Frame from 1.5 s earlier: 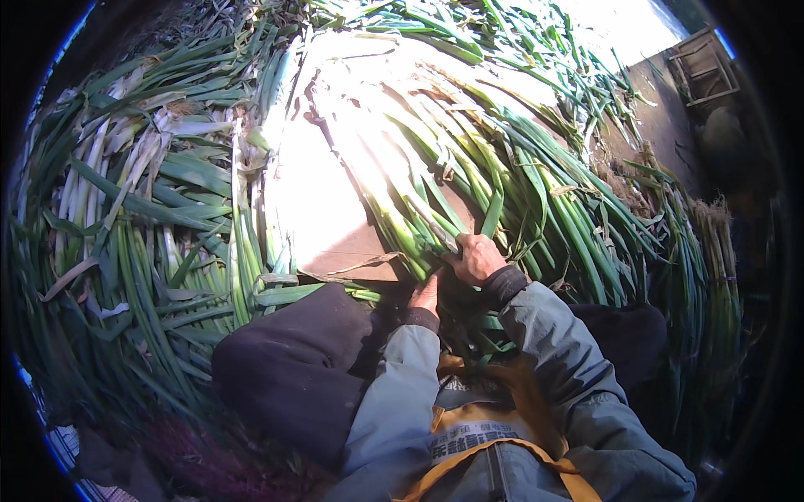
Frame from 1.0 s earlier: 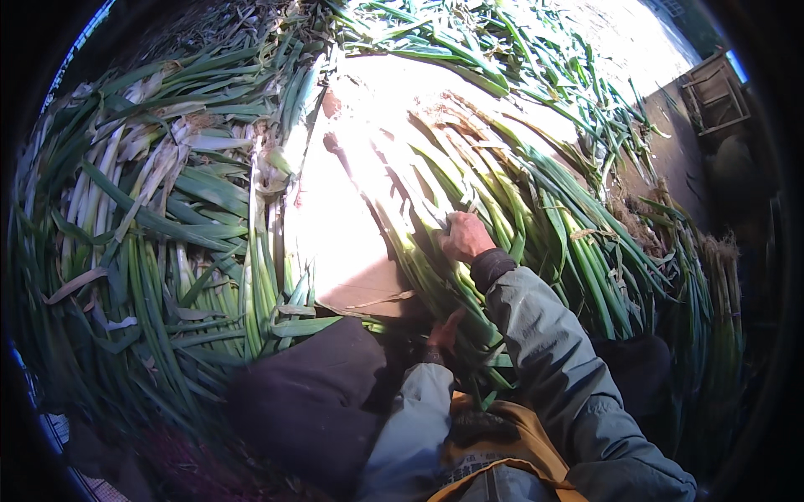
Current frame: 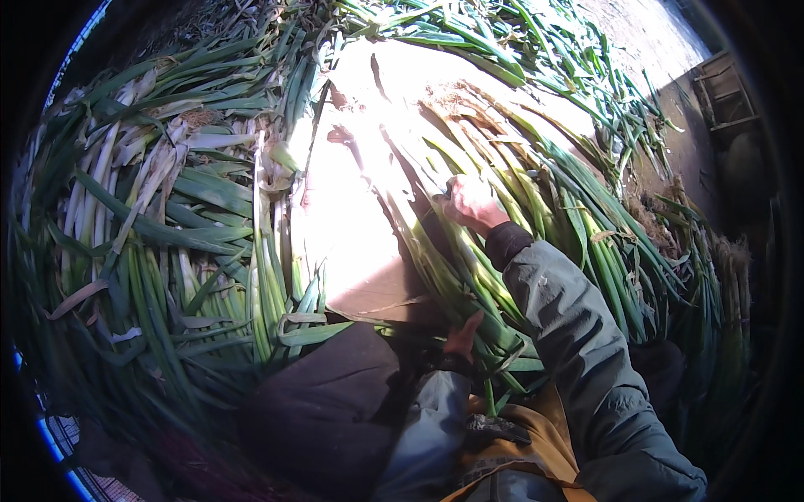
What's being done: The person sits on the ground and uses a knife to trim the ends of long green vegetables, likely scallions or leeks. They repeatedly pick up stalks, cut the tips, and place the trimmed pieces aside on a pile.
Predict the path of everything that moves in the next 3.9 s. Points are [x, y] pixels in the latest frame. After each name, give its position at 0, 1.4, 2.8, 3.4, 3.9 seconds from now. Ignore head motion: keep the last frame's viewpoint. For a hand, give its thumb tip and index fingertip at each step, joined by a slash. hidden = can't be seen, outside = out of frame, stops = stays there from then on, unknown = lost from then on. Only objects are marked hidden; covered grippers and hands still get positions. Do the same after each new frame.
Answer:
small knife: [438, 188] [478, 266] [476, 304] [518, 258] [531, 190]
bunch of long scallions: [437, 251] [427, 258] [422, 248] [443, 289] [473, 299]
left hand: [477, 312]/[475, 309] [469, 309]/[466, 309] [443, 246]/[424, 238] [455, 314]/[469, 269] [464, 332]/[505, 294]
right hand: [444, 201]/[455, 194] [481, 291]/[489, 274] [471, 325]/[470, 306] [517, 301]/[524, 284] [518, 232]/[526, 225]

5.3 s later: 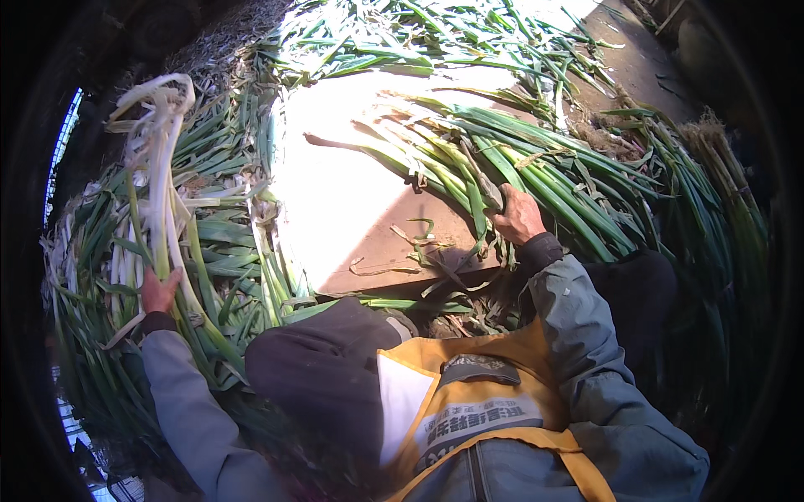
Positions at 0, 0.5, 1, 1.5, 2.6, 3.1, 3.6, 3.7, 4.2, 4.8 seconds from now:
small knife: [485, 184] [463, 203] [463, 197] [435, 250] [433, 239] [477, 241] [461, 223] [440, 242] [456, 267] [461, 271]
bunch of long scallions: [442, 176] [442, 176] [431, 175] [414, 227] [396, 256] [361, 251] [392, 238] [388, 251] [405, 253] [418, 252]
left hand: [180, 277]/[160, 266] [373, 217]/[378, 219] [428, 185]/[429, 187] [414, 262]/[416, 259] [397, 255]/[393, 260] [327, 208]/[331, 206] [398, 236]/[381, 250] [406, 256]/[392, 267] [441, 281]/[435, 285] [446, 285]/[435, 295]
right hand: [488, 212]/[501, 197] [470, 222]/[479, 199] [474, 217]/[476, 199] [448, 279]/[450, 261] [440, 261]/[443, 245] [484, 266]/[489, 248] [459, 246]/[472, 235] [440, 261]/[451, 246] [457, 286]/[465, 273] [463, 289]/[471, 280]

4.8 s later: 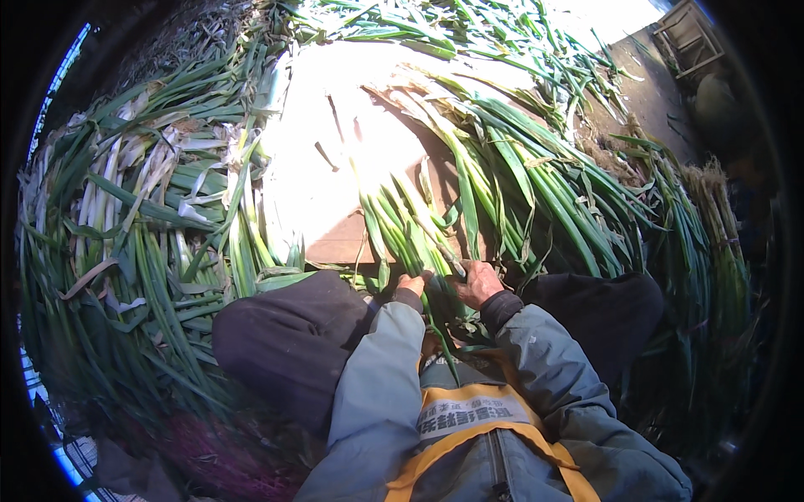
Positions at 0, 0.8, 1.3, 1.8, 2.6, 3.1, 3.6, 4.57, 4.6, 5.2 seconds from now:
small knife: [450, 259] [396, 173] [400, 155] [414, 235] [393, 183] [386, 160] [390, 137] [388, 125] [391, 123] [424, 191]
bunch of long scallions: [404, 232] [402, 231] [408, 223] [405, 221] [421, 224] [419, 218] [423, 206] [425, 201] [427, 199] [414, 213]
left hand: [428, 271]/[413, 279] [439, 279]/[428, 282] [443, 275]/[439, 279] [446, 271]/[433, 271] [449, 279]/[445, 281] [451, 276]/[439, 280] [458, 277]/[446, 285] [455, 275]/[444, 283] [456, 275]/[445, 282] [447, 282]/[429, 286]
right hand: [450, 277]/[459, 269] [401, 189]/[413, 188] [399, 167]/[409, 169] [421, 251]/[435, 246] [394, 196]/[408, 193] [385, 171]/[400, 165] [397, 140]/[408, 136] [392, 124]/[402, 124] [394, 120]/[402, 121] [426, 208]/[436, 197]

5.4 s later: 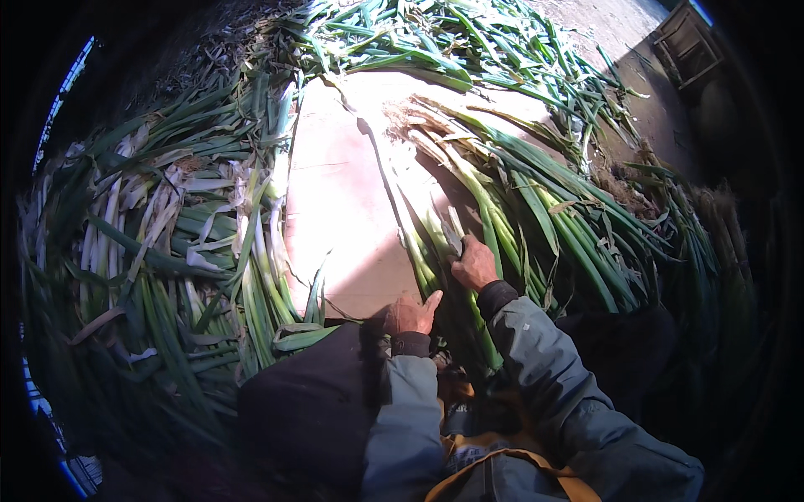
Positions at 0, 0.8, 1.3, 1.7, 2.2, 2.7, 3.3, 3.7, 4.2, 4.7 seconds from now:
small knife: [455, 236] [453, 270] [469, 283] [406, 336] [470, 276] [449, 262] [440, 228] [416, 223] [405, 187] [494, 232]
bunch of long scallions: [433, 257] [415, 279] [409, 279] [328, 276] [419, 278] [421, 273] [424, 273] [423, 277] [432, 265] [404, 262]
left hand: [438, 296]/[413, 302] [415, 260]/[407, 262] [403, 258]/[401, 254] [310, 248]/[324, 247] [415, 271]/[421, 268] [420, 276]/[427, 274] [418, 270]/[424, 267] [420, 273]/[429, 272] [438, 274]/[446, 279] [422, 262]/[416, 258]
right hand: [451, 260]/[463, 249] [445, 294]/[448, 284] [472, 307]/[479, 294] [404, 351]/[405, 344] [472, 304]/[482, 293] [452, 282]/[467, 277] [434, 247]/[451, 246] [420, 239]/[437, 239] [407, 202]/[409, 199] [488, 248]/[499, 247]

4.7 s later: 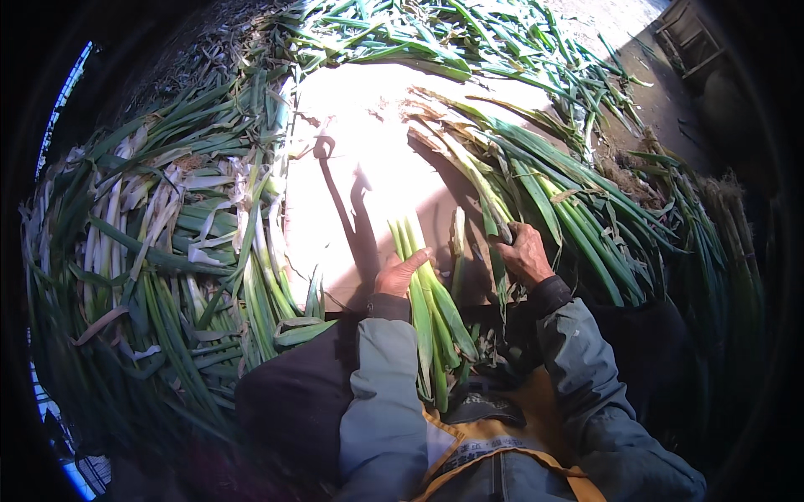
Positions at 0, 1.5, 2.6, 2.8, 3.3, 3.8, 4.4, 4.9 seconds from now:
small knife: [499, 221] [515, 223] [448, 304] [470, 289] [437, 323] [433, 260] [407, 208] [400, 206]
bunch of long scallions: [408, 251] [250, 273] stops
bunch of long scallions: [492, 201] [498, 204] [411, 285] [411, 285] [402, 287] [407, 274] stops
left hand: [425, 251]/[420, 247] [479, 215]/[478, 217] [403, 293]/[390, 291] [415, 295]/[397, 302] [423, 300]/[406, 309] [433, 300]/[418, 308] [436, 306]/[421, 309] [436, 308]/[422, 316]
right hand: [493, 237]/[504, 237] [518, 243]/[526, 224] [445, 330]/[449, 307] [467, 318]/[475, 297] [450, 343]/[463, 332] [435, 282]/[448, 272] [410, 224]/[421, 220] [405, 218]/[421, 213]

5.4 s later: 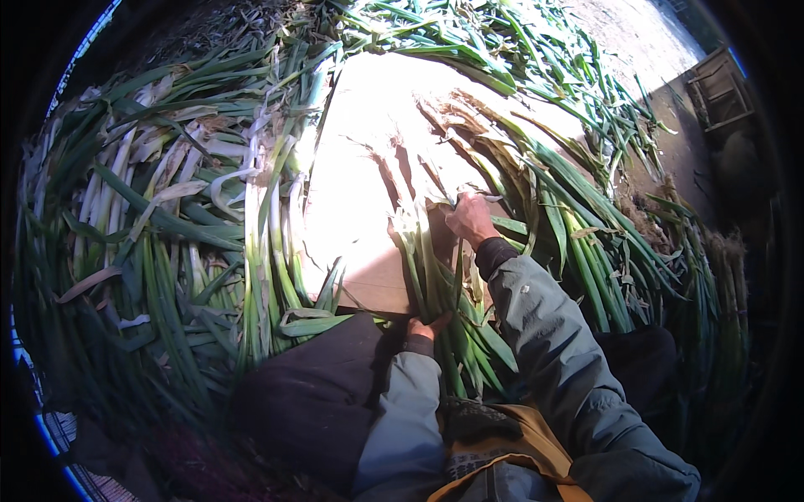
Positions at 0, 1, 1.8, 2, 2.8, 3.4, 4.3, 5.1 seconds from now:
small knife: [448, 196] [440, 173] [471, 286] [447, 322] [428, 221] [430, 214] [479, 246] [454, 237]
bunch of long scallions: [433, 274] [437, 273] [444, 280] [424, 279] [448, 281] [453, 278] [450, 275] [441, 268]
left hand: [450, 315]/[433, 316] [450, 317]/[439, 314] [447, 304]/[437, 314] [427, 310]/[430, 316] [449, 314]/[451, 312] [462, 313]/[451, 316] [451, 310]/[429, 312] [454, 325]/[453, 320]
right hand: [441, 213]/[455, 211] [445, 186]/[444, 179] [477, 308]/[492, 306] [460, 338]/[474, 329] [429, 234]/[443, 230] [430, 227]/[446, 225] [472, 268]/[485, 266] [447, 256]/[454, 254]

